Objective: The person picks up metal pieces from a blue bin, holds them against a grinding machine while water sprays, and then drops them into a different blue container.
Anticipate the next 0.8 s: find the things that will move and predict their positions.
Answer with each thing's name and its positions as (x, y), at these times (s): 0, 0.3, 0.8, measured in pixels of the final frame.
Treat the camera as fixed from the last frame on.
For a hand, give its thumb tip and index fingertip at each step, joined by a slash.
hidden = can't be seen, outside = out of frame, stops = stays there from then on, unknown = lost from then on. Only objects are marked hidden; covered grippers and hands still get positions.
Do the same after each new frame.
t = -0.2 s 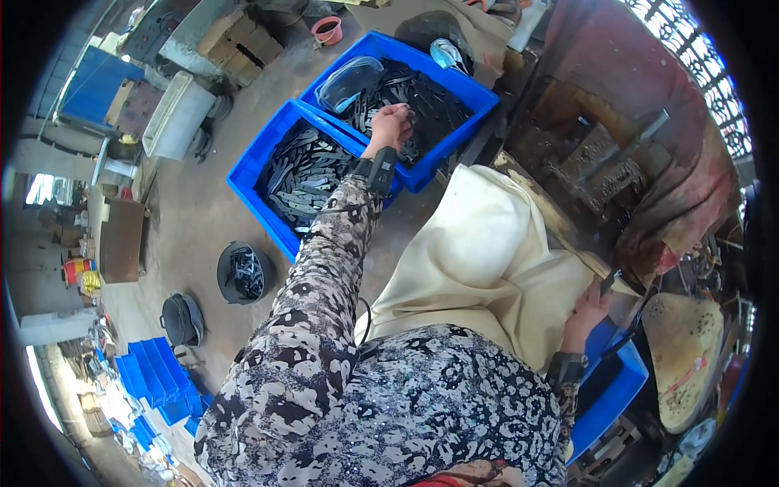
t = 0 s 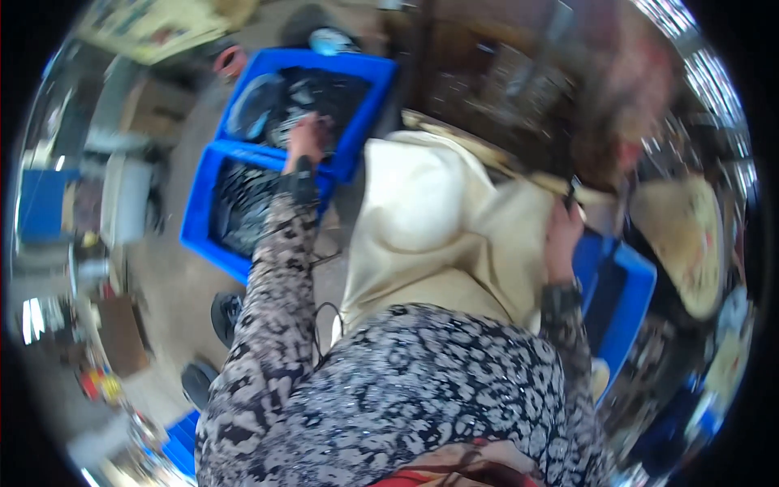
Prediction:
black handled holder with metal tip: (570, 197) (567, 204) (603, 135)
left hand: (319, 134)/(319, 129) (328, 123)/(327, 118) (309, 111)/(315, 112)
right hand: (557, 198)/(558, 201) (561, 212)/(557, 199) (592, 144)/(587, 138)

